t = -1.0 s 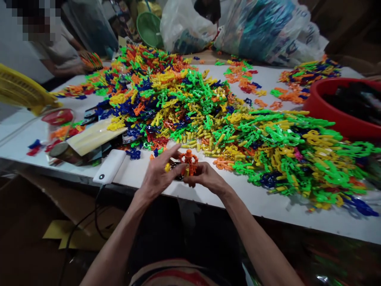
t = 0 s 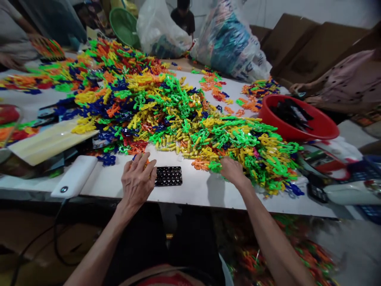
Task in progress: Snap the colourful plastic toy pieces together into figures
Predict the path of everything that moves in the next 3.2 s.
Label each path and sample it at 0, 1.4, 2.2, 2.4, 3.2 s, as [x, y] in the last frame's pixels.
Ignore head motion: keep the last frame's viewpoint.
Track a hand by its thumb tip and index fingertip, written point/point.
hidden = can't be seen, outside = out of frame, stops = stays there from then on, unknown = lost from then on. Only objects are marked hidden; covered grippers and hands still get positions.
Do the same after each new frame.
green plastic toy figure piece: [215, 167] [160, 160] [164, 161] hidden hidden
orange plastic toy figure piece: [200, 165] [200, 165] [200, 165] [200, 165] [179, 160]
right hand: [221, 168]/[215, 167] [156, 170]/[160, 171] [158, 168]/[159, 168] [158, 170]/[154, 167] [173, 177]/[175, 171]

